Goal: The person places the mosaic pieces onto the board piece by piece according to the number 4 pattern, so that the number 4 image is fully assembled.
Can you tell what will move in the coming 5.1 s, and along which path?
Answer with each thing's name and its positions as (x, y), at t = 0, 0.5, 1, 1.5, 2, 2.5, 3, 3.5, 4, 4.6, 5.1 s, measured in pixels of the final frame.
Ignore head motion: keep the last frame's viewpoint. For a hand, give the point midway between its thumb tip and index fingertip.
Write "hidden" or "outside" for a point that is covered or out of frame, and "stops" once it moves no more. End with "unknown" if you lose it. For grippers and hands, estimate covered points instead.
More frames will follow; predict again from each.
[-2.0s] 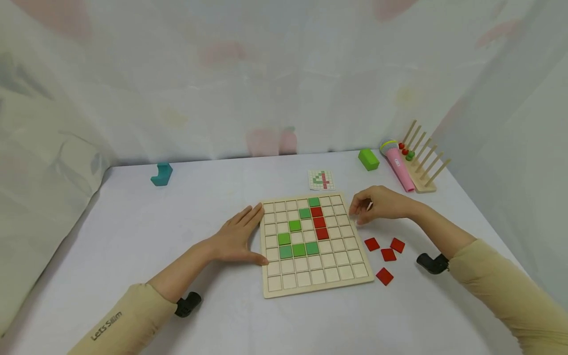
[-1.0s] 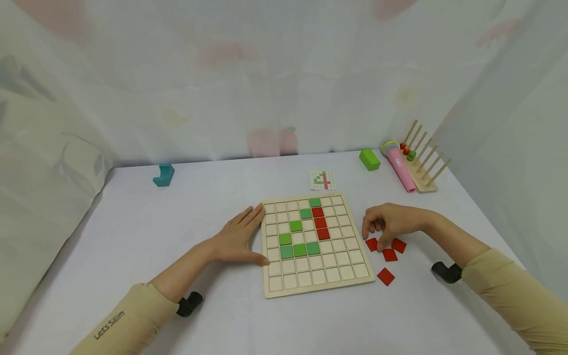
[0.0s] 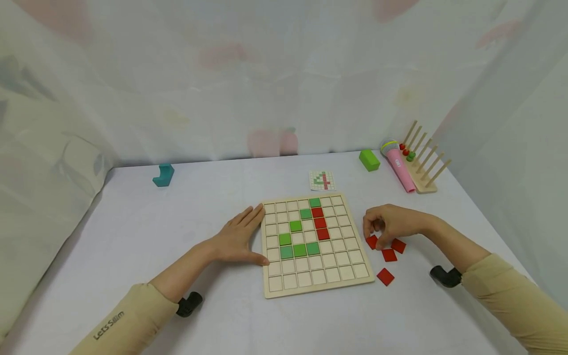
red square mosaic tile: (372, 242) (373, 238) (365, 226) (342, 226) (328, 240) (326, 247) stops
right hand: (367, 244) (368, 237) (358, 225) (336, 224) (323, 235) (321, 243) (320, 244) (320, 244) (337, 226) (367, 223) (392, 242)

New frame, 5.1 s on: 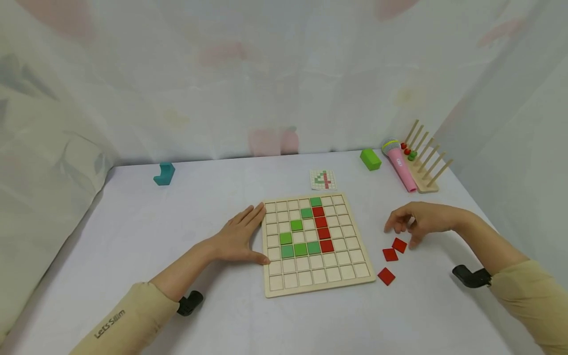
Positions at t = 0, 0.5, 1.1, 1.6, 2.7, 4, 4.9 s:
red square mosaic tile: (399, 245) (399, 245) (399, 245) (398, 239) (353, 228) (330, 260) (330, 260)
right hand: (393, 241) (396, 248) (394, 248) (395, 241) (347, 227) (325, 257) (328, 252)

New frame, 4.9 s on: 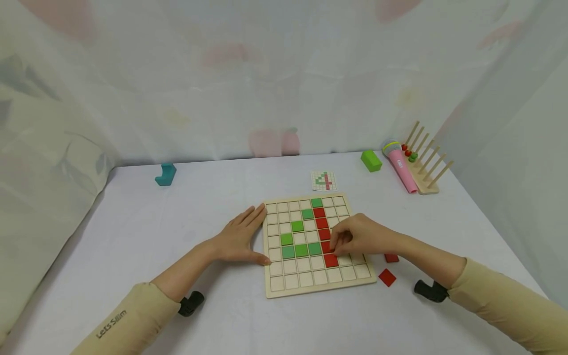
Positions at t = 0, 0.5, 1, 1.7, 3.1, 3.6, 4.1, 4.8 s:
red square mosaic tile: (391, 258) (391, 258) (391, 258) (391, 258) (374, 237) (356, 241) (340, 256) (335, 269)
right hand: (329, 253) (360, 232) (379, 244) (385, 258) (367, 237) (349, 240) (334, 253) (330, 267)

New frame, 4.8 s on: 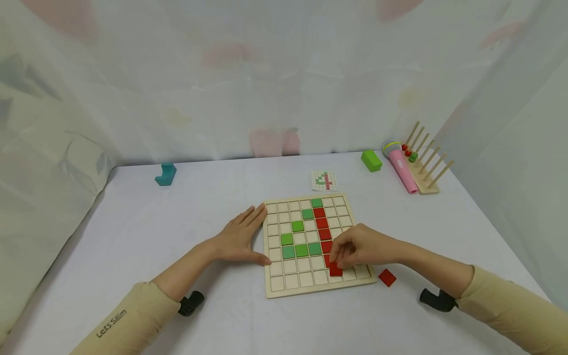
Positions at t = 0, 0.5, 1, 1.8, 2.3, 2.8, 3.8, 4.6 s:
red square mosaic tile: (387, 277) (387, 277) (387, 277) (387, 277) (387, 277) (387, 277) (386, 274) (378, 247)
right hand: (330, 267) (329, 273) (329, 274) (336, 265) (359, 262) (379, 269) (379, 278) (372, 246)

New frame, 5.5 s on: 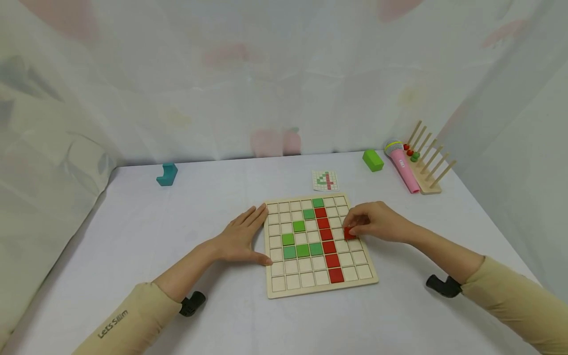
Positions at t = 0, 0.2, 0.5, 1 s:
red square mosaic tile: (351, 234) (345, 237) (342, 242) hidden

